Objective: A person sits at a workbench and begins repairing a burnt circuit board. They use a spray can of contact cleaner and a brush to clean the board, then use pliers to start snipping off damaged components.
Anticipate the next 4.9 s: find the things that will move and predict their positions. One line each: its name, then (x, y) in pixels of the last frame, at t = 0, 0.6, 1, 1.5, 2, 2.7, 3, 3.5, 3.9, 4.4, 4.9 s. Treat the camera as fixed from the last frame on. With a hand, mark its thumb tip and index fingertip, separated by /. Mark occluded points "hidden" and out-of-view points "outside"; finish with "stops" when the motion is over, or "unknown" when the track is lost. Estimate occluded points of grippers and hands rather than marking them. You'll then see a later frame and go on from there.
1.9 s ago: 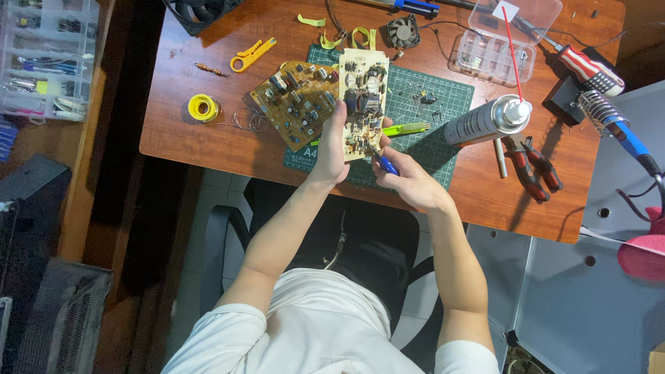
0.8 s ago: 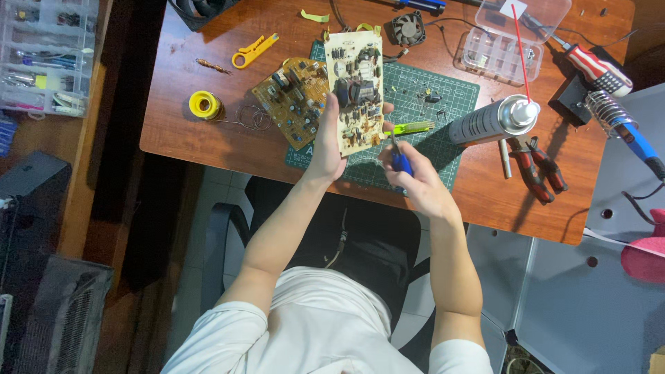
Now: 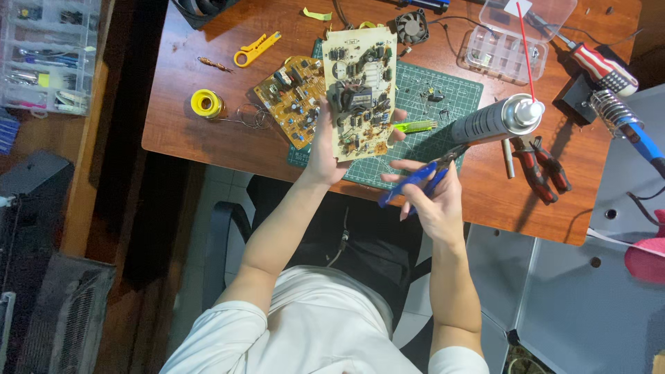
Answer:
cream circuit board: (359, 93) (390, 105) (399, 111) (399, 112) (383, 101) (370, 94) (371, 94) (378, 97) (382, 98) (371, 100) (357, 90)
blue-handled cutting pliers: (423, 179) (402, 184) (401, 185) (396, 182) (403, 171) (422, 163) (408, 167) (402, 160) (399, 160) (400, 157) (420, 139)
left hand: (325, 101)/(379, 92) (351, 115)/(405, 118) (360, 121)/(418, 130) (367, 114)/(416, 128) (354, 107)/(395, 104) (338, 100)/(387, 90) (341, 107)/(393, 96) (347, 109)/(393, 103) (355, 112)/(400, 107) (340, 107)/(390, 100) (324, 100)/(375, 85)
right hand: (403, 185)/(423, 169) (392, 199)/(383, 174) (403, 188)/(385, 183) (396, 176)/(377, 178) (398, 176)/(387, 163) (398, 176)/(416, 146) (395, 163)/(404, 142) (385, 159)/(407, 137) (385, 159)/(403, 141) (392, 157)/(386, 157) (421, 142)/(406, 135)

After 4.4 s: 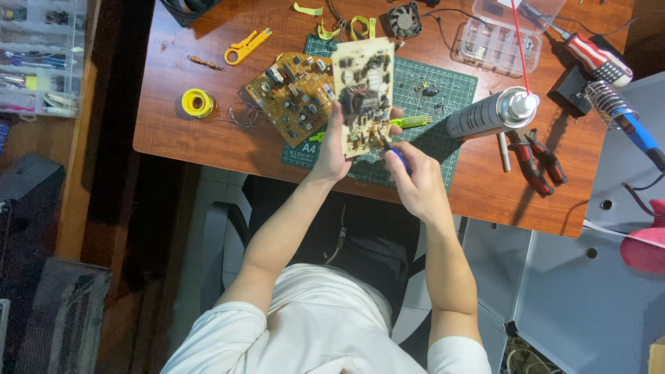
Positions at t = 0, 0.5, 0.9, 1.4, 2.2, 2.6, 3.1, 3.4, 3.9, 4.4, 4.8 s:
cream circuit board: (365, 97) (350, 87) (348, 91) (359, 93) (355, 92) (365, 94) (363, 94) (364, 92) (345, 85) (348, 88) (360, 90)
blue-handled cutting pliers: (395, 154) (414, 135) (406, 160) (398, 156) (387, 152) (392, 151) (393, 154) (392, 152) (401, 139) (414, 132) (417, 136)
left hand: (334, 105)/(384, 96) (317, 98)/(368, 82) (315, 109)/(370, 91) (327, 113)/(381, 105) (325, 103)/(379, 94) (344, 116)/(382, 102) (338, 112)/(381, 100) (333, 103)/(379, 93) (319, 95)/(361, 77) (313, 96)/(372, 85) (329, 107)/(387, 96)
right hand: (387, 154)/(381, 154) (416, 138)/(401, 131) (398, 160)/(399, 138) (384, 155)/(405, 135) (389, 150)/(376, 158) (381, 151)/(399, 137) (381, 152)/(385, 147) (388, 149)/(383, 149) (413, 130)/(389, 140) (431, 124)/(398, 109) (431, 130)/(432, 92)

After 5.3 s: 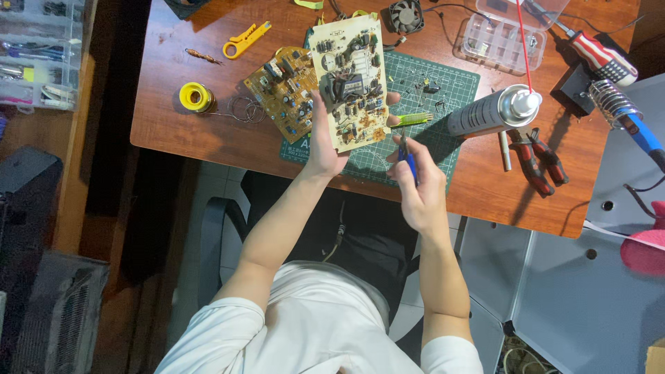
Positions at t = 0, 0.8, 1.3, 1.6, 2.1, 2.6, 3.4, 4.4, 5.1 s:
cream circuit board: (351, 83) (362, 93) (364, 93) (345, 88) (356, 93) (365, 95) (331, 96) (367, 99) (383, 116)
blue-handled cutting pliers: (407, 160) (385, 161) (390, 158) (414, 152) (417, 148) (437, 159) stops
neon green brush: (397, 122) (397, 122) (397, 122) (397, 122) (397, 122) (397, 122) (393, 128) (441, 180) (428, 183)
left hand: (315, 95)/(375, 79) (325, 106)/(381, 94) (329, 108)/(380, 95) (306, 104)/(367, 87) (312, 85)/(371, 81) (328, 91)/(369, 85) (288, 97)/(354, 88) (350, 101)/(354, 103) (370, 110)/(375, 107)
right hand: (402, 164)/(397, 139) (382, 156)/(402, 133) (386, 154)/(403, 131) (404, 154)/(431, 131) (409, 152)/(433, 133) (391, 130)/(395, 118) (407, 119)/(416, 117) (434, 152)/(423, 135) (412, 151)/(396, 155)

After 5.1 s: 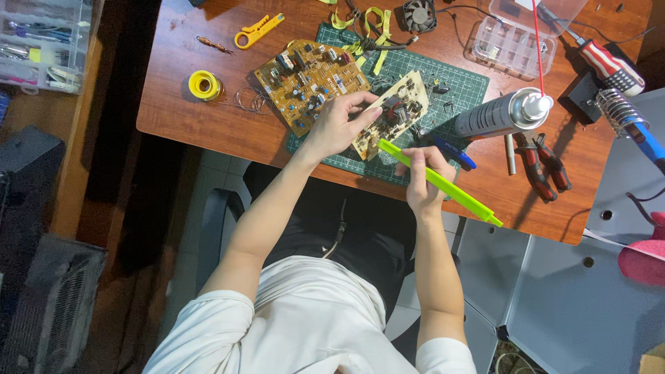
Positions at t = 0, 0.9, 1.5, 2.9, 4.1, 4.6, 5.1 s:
cream circuit board: (392, 114) (393, 115) (394, 115) (393, 116) (394, 116) (394, 108) (410, 120)
neon green brush: (437, 181) (426, 179) (431, 176) (432, 181) (439, 190) (446, 190) (431, 201)
left hand: (379, 108)/(384, 105) (369, 107)/(378, 99) (371, 108)/(377, 103) (371, 107)/(376, 99) (370, 107)/(379, 103) (366, 118)/(369, 99) (374, 158)/(369, 115)
right hand: (419, 151)/(403, 153) (404, 148)/(389, 154) (410, 144)/(394, 150) (416, 148)/(397, 154) (423, 155)/(403, 159) (449, 175)/(451, 157) (423, 156)/(434, 147)

